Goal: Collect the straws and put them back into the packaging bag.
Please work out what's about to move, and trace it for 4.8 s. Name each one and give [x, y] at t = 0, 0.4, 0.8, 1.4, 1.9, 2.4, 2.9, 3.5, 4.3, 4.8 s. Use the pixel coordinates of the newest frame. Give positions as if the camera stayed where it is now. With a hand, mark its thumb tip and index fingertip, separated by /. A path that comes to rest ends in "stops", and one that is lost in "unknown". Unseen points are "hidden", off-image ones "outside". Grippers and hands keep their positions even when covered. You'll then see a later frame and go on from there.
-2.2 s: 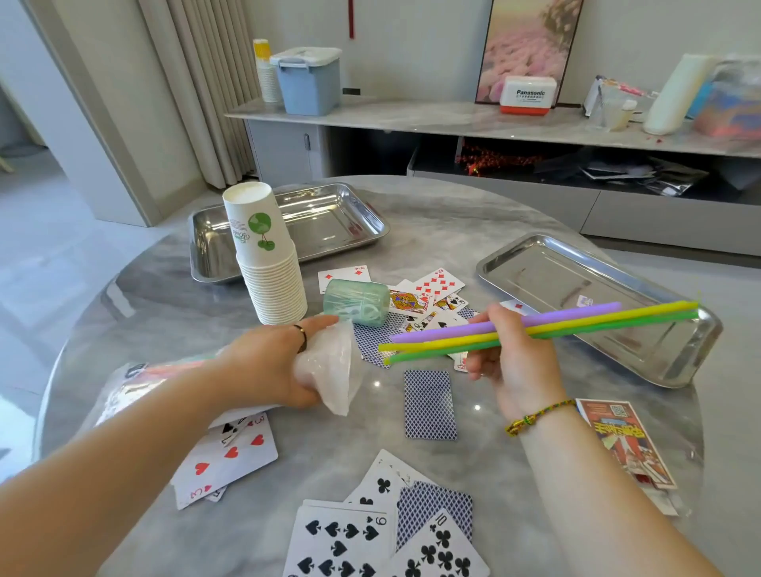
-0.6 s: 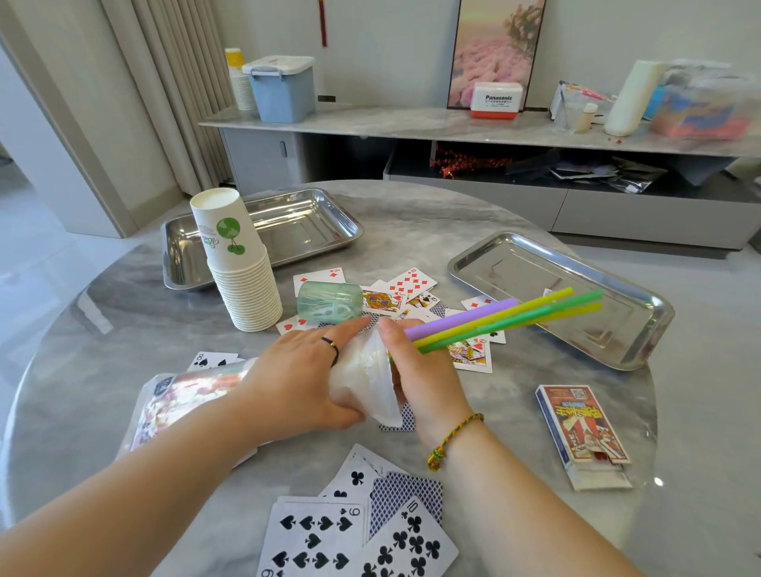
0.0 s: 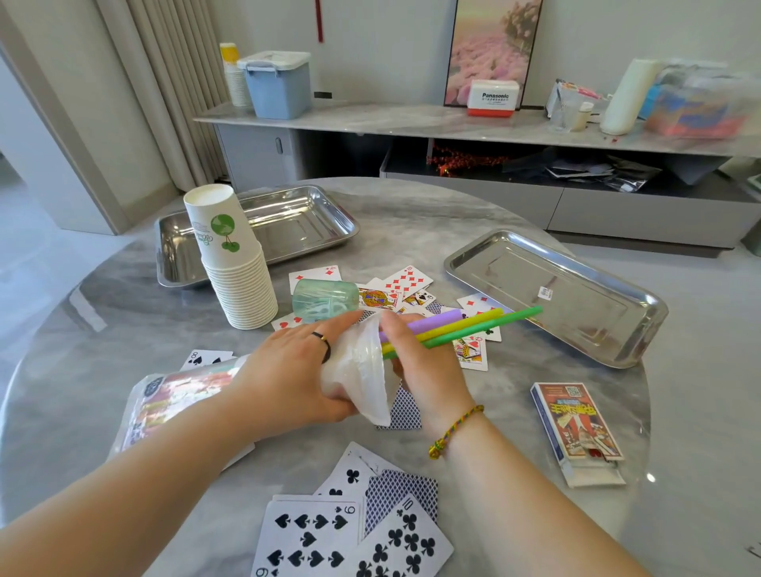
bunch of colored straws: [452, 327] [422, 331] [395, 336] [370, 324] hidden hidden hidden hidden hidden hidden
plastic straw packaging bag: [232, 381] [229, 380] [227, 380] [221, 372] [223, 368] [223, 376] [218, 374] [229, 378] [121, 373] [119, 380]
left hand: [362, 412]/[370, 298] [358, 412]/[366, 299] [359, 404]/[363, 292] [360, 372]/[344, 275] [368, 366]/[346, 270] [370, 381]/[352, 279] [365, 387]/[347, 272] [313, 304]/[282, 224] [132, 180]/[94, 175] [134, 167]/[92, 182]
right hand: [374, 308]/[380, 333] [419, 298]/[417, 320] [402, 305]/[415, 313] [379, 323]/[369, 319] [344, 349]/[319, 342] [347, 362]/[330, 335] [349, 357]/[348, 347] [326, 320]/[310, 319] [156, 208]/[157, 157] [152, 188]/[148, 203]

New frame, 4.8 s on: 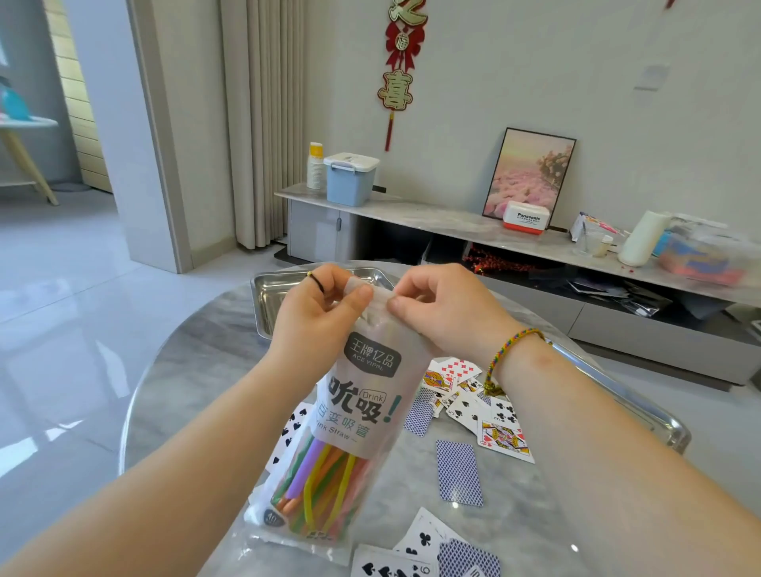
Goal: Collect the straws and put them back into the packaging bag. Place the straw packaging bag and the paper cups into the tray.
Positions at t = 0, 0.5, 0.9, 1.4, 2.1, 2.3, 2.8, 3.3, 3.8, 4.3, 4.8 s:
plastic straw packaging bag: [347, 416] [343, 413] [347, 419] [344, 420] [361, 402] [365, 409] [501, 357] [641, 402] [602, 392] [590, 387] [593, 385]
left hand: [374, 284]/[371, 296] [370, 279]/[368, 293] [369, 280]/[369, 295] [377, 280]/[381, 293] [415, 435]/[396, 374] [400, 424]/[395, 393] [481, 381]/[462, 319] [481, 440]/[461, 468] [477, 436]/[460, 451] [478, 435]/[458, 456] [452, 423]/[451, 413]
right hand: [381, 297]/[387, 308] [385, 297]/[389, 308] [409, 307]/[417, 320] [432, 318]/[435, 333] [480, 341]/[473, 352] [471, 351]/[475, 351] [601, 373]/[600, 371] [704, 426]/[702, 437] [655, 418]/[689, 432] [642, 423]/[670, 434] [616, 420]/[637, 408]

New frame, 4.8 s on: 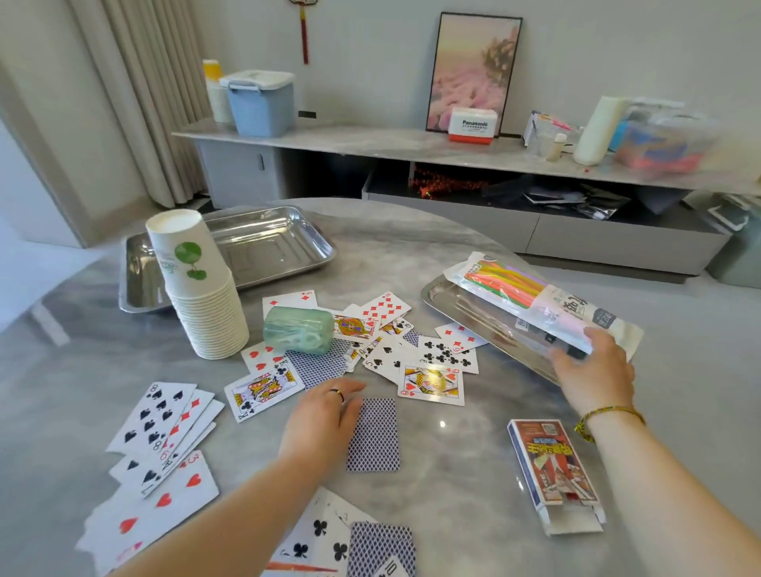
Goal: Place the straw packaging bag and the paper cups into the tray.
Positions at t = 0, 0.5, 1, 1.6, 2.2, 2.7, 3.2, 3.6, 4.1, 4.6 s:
stack of paper cups: [197, 285] [197, 285] [203, 278] [210, 237] [455, 224] [474, 244] [468, 248] [471, 252] [471, 255] [473, 259]
green translucent container: [298, 330] [298, 330] [298, 328] [371, 311] [524, 315] [503, 309] [497, 297] [501, 305] [511, 309] [502, 308]
left hand: [359, 381]/[363, 368] [213, 349]/[141, 299] [242, 336]/[193, 301] [264, 305]/[214, 268] [469, 288]/[434, 250] [474, 298]/[443, 266] [471, 303]/[444, 275] [465, 307]/[449, 278] [476, 319]/[450, 287] [454, 318]/[437, 274]
right hand: [554, 346]/[579, 327] [325, 349]/[356, 304] [287, 347]/[318, 301] [358, 332]/[391, 293] [513, 319]/[549, 283] [494, 316]/[519, 272] [490, 305]/[503, 265] [494, 310]/[503, 270] [504, 311]/[516, 269] [489, 318]/[522, 267]

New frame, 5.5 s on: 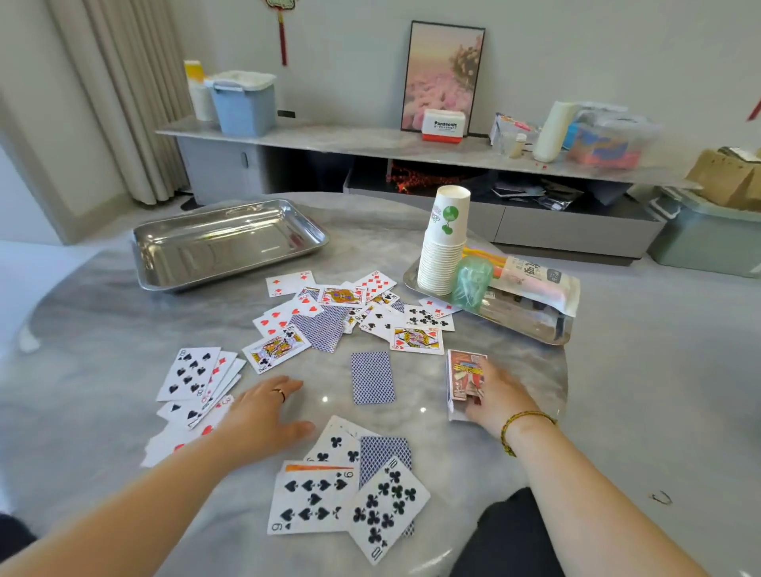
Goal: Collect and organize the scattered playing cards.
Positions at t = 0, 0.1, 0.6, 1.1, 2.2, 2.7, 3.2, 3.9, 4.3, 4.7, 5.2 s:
small bunch of cards with nine of spades on top: [313, 497] [313, 497] [307, 505] [315, 485] [343, 447] [276, 420] [247, 395] hidden hidden hidden hidden
ten of clubs card: [385, 508] [385, 508] [381, 509] [376, 496] [384, 484] [364, 424] [277, 401] [274, 402] [272, 401] [185, 366] [177, 344]
blue patterned face-down cards: [385, 456] [385, 456] [377, 455] [377, 449] [394, 503] [394, 503] [394, 503] [394, 503] [394, 503] hidden hidden
left hand: [319, 417]/[308, 367] [324, 435]/[311, 382] [325, 514]/[308, 438] [332, 487]/[315, 449] [354, 448]/[343, 403] [291, 412]/[284, 397] [276, 397]/[273, 384] [291, 405]/[295, 401] [280, 403]/[281, 404] [194, 363]/[209, 347] [181, 350]/[169, 360]
right hand: [462, 403]/[474, 356] [462, 399]/[474, 354] [381, 530]/[376, 435] [375, 507]/[378, 432] [389, 434]/[397, 435] [372, 382]/[374, 378] [270, 350]/[274, 337] [238, 374]/[249, 392] [271, 355]/[261, 366] [240, 345]/[236, 346] [222, 374]/[220, 374]

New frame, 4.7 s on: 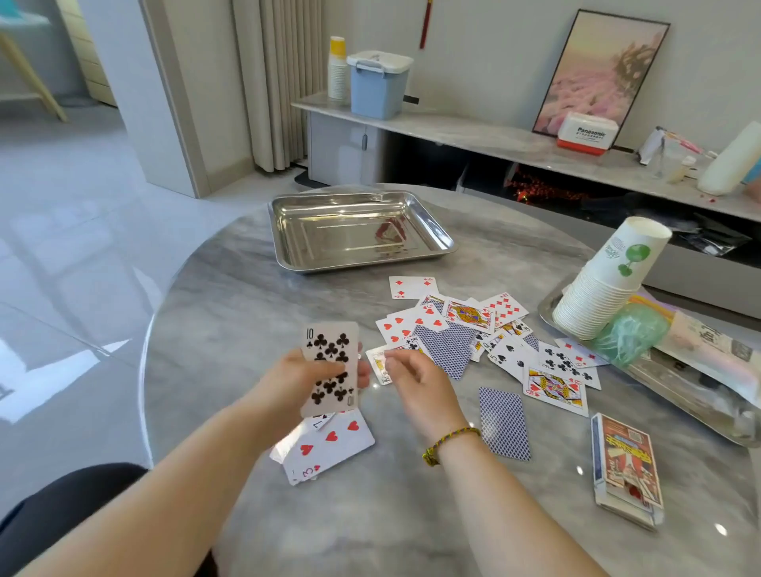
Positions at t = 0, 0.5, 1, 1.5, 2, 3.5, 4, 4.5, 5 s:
ten of clubs card: [331, 368] [310, 333] [302, 315] hidden hidden hidden hidden hidden hidden
fan of cards with eight of spades on top: [322, 376] [321, 379] [338, 354] [308, 340] [264, 322] [297, 314] [299, 317] [313, 319] [316, 320]
small pile of cards with three of hearts on top: [328, 440] [328, 440] [328, 440] [328, 440] [303, 438] [313, 343] [311, 350] [320, 384] [321, 390]
king of clubs card: [390, 358] [390, 358] [390, 358] [390, 358] [390, 358] [390, 359] [391, 351] [329, 348] [329, 353]
left hand: [342, 369]/[361, 357] [314, 341]/[306, 350] [328, 308]/[326, 327] [316, 314]/[331, 317] [273, 299]/[287, 298] [323, 318]/[327, 323] [321, 325]/[334, 317] [341, 335]/[349, 337] [340, 341]/[350, 331]
right hand: [383, 357]/[375, 355] [350, 377]/[351, 377] [338, 338]/[334, 347] [327, 352]/[343, 322] [313, 443]/[283, 389] [398, 357]/[382, 330] [387, 333]/[395, 335] [336, 328]/[347, 328] [503, 361]/[517, 329]

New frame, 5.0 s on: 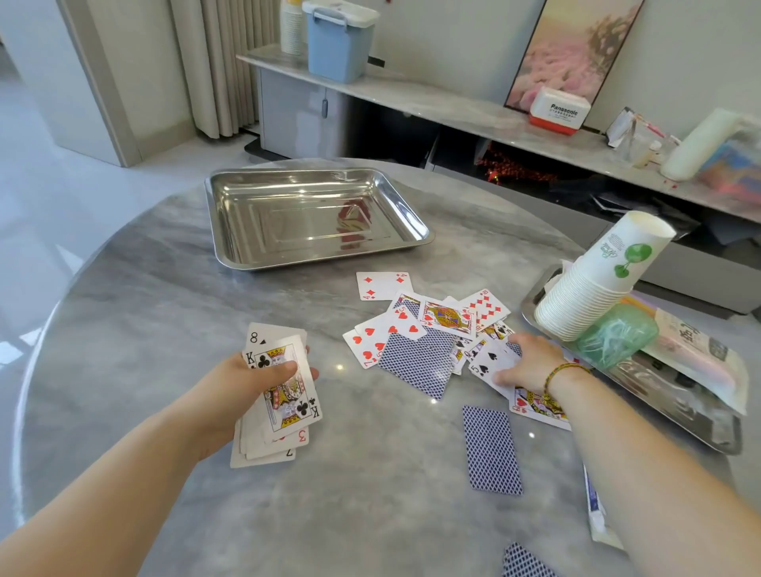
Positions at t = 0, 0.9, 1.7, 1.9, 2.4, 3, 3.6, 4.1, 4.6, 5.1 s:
fan of cards with eight of spades on top: [266, 338] [277, 334] [270, 342] [283, 343] [294, 347] [302, 347] [304, 352] [307, 351] [291, 342] [297, 349]
small pile of cards with three of hearts on top: [274, 440] [292, 443] hidden hidden hidden hidden hidden hidden hidden hidden
king of clubs card: [283, 387] [289, 390] [259, 368] [272, 370] [288, 374] [301, 369] [301, 376] hidden hidden hidden
five of spades card: [492, 362] [400, 361] [296, 409] [311, 413] [328, 422] [341, 414] [340, 425] [335, 428] [311, 459] [316, 456]
queen of hearts card: [541, 404] hidden hidden [535, 447] [566, 450] [559, 415] [560, 444] [441, 381] [339, 405] [343, 409]
nine of clubs card: [547, 386] [547, 386] [547, 386] [547, 386] [558, 402] [552, 385] [598, 483] [444, 451] [343, 464] [344, 463]
left hand: [298, 365]/[311, 353] [309, 357]/[326, 354] [309, 365]/[316, 366] [321, 368]/[326, 369] [331, 375]/[339, 376] [348, 383]/[346, 380] [339, 384]/[346, 383] [341, 377]/[350, 380] [333, 372]/[340, 377] [334, 380]/[340, 383]
right hand: [488, 372]/[502, 333] [398, 338]/[394, 324] [443, 387]/[430, 369] [526, 427]/[501, 382] [538, 437]/[556, 415] [533, 399]/[536, 355] [530, 429]/[553, 417] [433, 363]/[450, 360] [428, 350]/[422, 342] [543, 367]/[548, 337]

